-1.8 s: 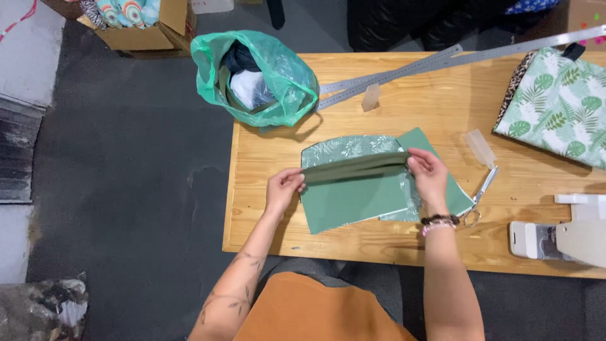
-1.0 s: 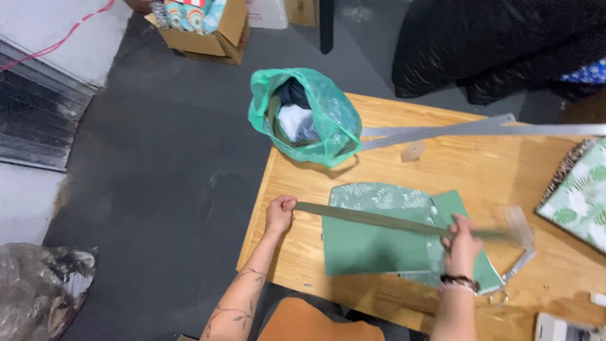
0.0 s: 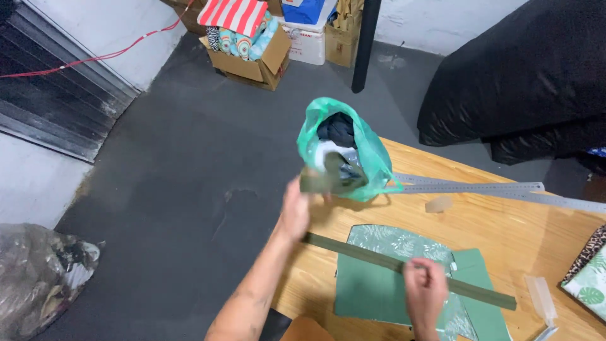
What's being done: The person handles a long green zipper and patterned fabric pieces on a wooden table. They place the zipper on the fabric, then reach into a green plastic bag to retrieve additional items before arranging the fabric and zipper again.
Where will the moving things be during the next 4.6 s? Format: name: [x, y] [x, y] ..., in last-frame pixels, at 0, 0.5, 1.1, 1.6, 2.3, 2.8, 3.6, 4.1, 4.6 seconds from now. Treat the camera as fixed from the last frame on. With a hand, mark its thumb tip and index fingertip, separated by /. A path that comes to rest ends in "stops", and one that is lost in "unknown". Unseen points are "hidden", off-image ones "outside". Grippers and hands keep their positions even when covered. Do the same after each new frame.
olive green zipper: [327, 178] [377, 327] [398, 302] [401, 306] [395, 312] outside outside outside outside
olive green zipper with metal slider: [322, 182] [383, 317] [385, 306] [414, 330] [434, 337] outside [415, 334] outside outside
left hand: [316, 183]/[326, 198] [341, 337]/[340, 337] [305, 258]/[309, 248] [309, 293]/[302, 283] [332, 307]/[323, 253] outside [320, 301]/[292, 307] outside outside/[347, 324]
right hand: [409, 266]/[412, 261] [429, 266]/[419, 249] outside/[488, 335] outside outside outside outside outside/[367, 310] [381, 320]/[377, 311]

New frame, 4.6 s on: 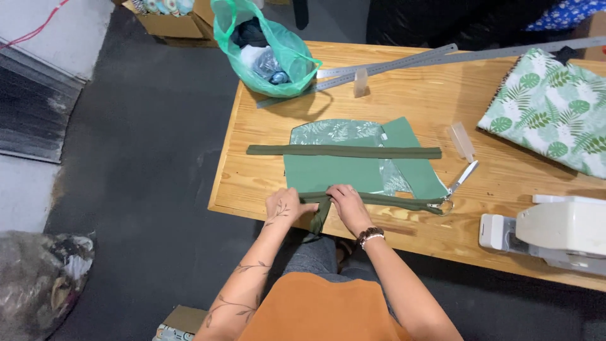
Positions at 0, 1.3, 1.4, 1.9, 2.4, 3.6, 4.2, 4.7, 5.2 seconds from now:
olive green zipper: [365, 198] [356, 179] [351, 179] [343, 157] stops
olive green zipper with metal slider: [379, 201] [361, 176] [356, 174] [347, 163] [347, 160] [358, 178] [368, 179] [357, 184] [358, 185]
left hand: [319, 210]/[295, 204] [324, 199]/[316, 203] [294, 194]/[289, 194] [264, 158]/[259, 152] [247, 152]/[245, 142] [365, 188]/[365, 167] [345, 178]/[341, 203] [303, 183]/[300, 193] [293, 178]/[294, 190]
right hand: [331, 200]/[327, 194] [405, 156]/[407, 153] [425, 157]/[428, 157] [433, 164]/[438, 163] [443, 157]/[449, 156] [376, 164]/[370, 162] [402, 163]/[410, 154] [410, 184]/[424, 183] [428, 189]/[437, 183]

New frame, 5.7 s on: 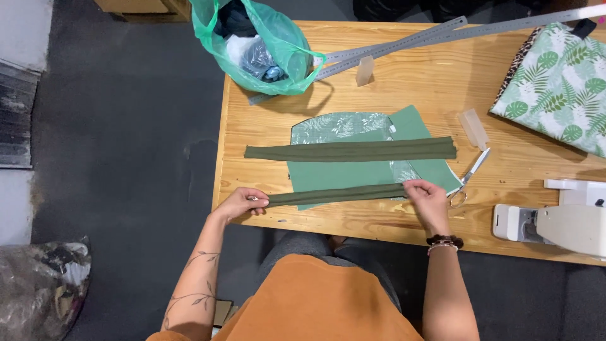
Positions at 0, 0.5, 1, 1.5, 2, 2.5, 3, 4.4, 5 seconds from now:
olive green zipper with metal slider: [336, 194] [334, 193] [328, 202] [326, 202] [326, 202] [328, 199] [333, 196] [342, 175] [346, 167]
left hand: [268, 205]/[269, 200] [263, 208]/[257, 199] [253, 224]/[251, 214] [257, 221]/[252, 212] [256, 221]/[252, 212] [254, 219]/[251, 211] [254, 208]/[251, 201] [278, 203]/[273, 174] [272, 180]/[273, 177]
right hand: [404, 187]/[405, 182] [400, 191]/[407, 179] [401, 187]/[404, 178] [399, 188]/[401, 182] [398, 189]/[403, 181] [402, 187]/[405, 179] [410, 189]/[416, 175] [422, 181]/[420, 167] [411, 164]/[412, 156]

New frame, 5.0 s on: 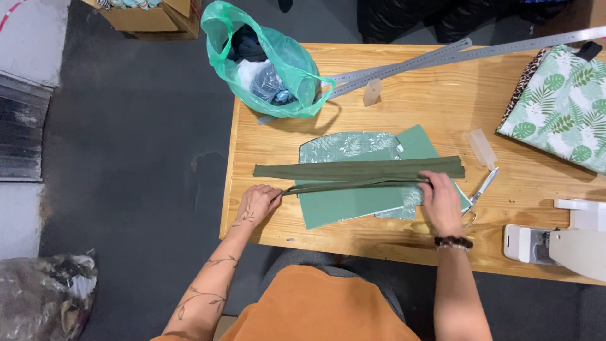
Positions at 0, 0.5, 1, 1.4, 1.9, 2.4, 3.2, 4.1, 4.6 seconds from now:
olive green zipper with metal slider: [355, 185] [342, 143] [372, 153] [374, 161] [377, 185] [369, 152] [369, 150] [371, 146] [369, 139]
narrow plain green fabric piece: [421, 152] [440, 198] [439, 222] [438, 231] [426, 243] [428, 238] stops
left hand: [281, 197]/[282, 194] [272, 159]/[276, 153] [303, 158]/[307, 155] [317, 161]/[319, 158] [309, 168]/[310, 164] [297, 135]/[298, 135] [298, 147]/[301, 139] [300, 136]/[300, 132] [298, 143]/[298, 139]
right hand: [420, 183]/[421, 175] [408, 136]/[410, 134] [421, 182]/[426, 165] [419, 189]/[419, 178] [455, 199]/[454, 198] [426, 182]/[437, 154] [437, 155]/[440, 154] [441, 167]/[442, 163] [431, 167]/[436, 161]

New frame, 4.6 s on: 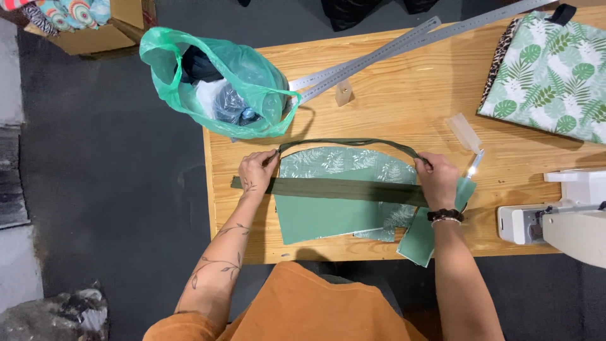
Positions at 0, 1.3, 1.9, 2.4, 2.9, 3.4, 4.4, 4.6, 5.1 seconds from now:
olive green zipper with metal slider: [348, 141] [349, 147] [352, 148] [354, 148] [351, 166] [344, 192] [346, 165] [323, 162] [323, 162]
left hand: [276, 157]/[276, 153] [279, 162]/[278, 159] [279, 163]/[279, 159] [279, 162]/[279, 157] [241, 158]/[236, 168] [203, 183]/[210, 188] [268, 172]/[256, 172] [246, 172]/[234, 164] [195, 90]/[187, 82]
right hand: [416, 160]/[420, 153] [417, 171]/[420, 167] [419, 174]/[422, 171] [418, 175]/[424, 166] [461, 168]/[463, 172] [479, 195]/[479, 187] [425, 159]/[437, 146] [385, 154]/[382, 144] [236, 119]/[225, 84]

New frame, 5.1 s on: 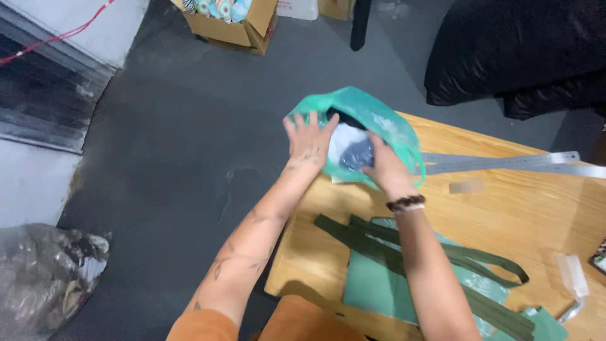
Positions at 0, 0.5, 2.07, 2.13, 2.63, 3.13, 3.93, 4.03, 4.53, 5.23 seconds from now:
green plastic bag: [358, 133] [368, 123] [354, 142] [352, 141] [356, 155] [375, 176] [378, 173] [379, 175] [378, 178] [390, 192]
small blue plastic bag: [358, 155] [433, 164] [390, 247] stops
bundle of dark zippers and white bag: [343, 133] [343, 133] [386, 165] [400, 175] [448, 196] [385, 198] [379, 188] stops
bunch of olive green zippers: hidden hidden hidden hidden hidden hidden hidden hidden [410, 167] [549, 300]
left hand: [339, 128]/[331, 117] [335, 150]/[359, 108] [314, 145]/[332, 121] [316, 146]/[333, 130] [326, 176]/[344, 144] [352, 191]/[364, 162] [344, 178]/[350, 142] [342, 180]/[348, 142] [348, 188]/[350, 142] [368, 195]/[367, 150]
right hand: [364, 169]/[368, 134] [433, 211]/[430, 199] [389, 162]/[397, 135] [398, 166]/[406, 139] [432, 205]/[447, 175] [400, 202]/[389, 172] [388, 147]/[392, 142] [390, 148]/[395, 141] [404, 187]/[425, 184] outside

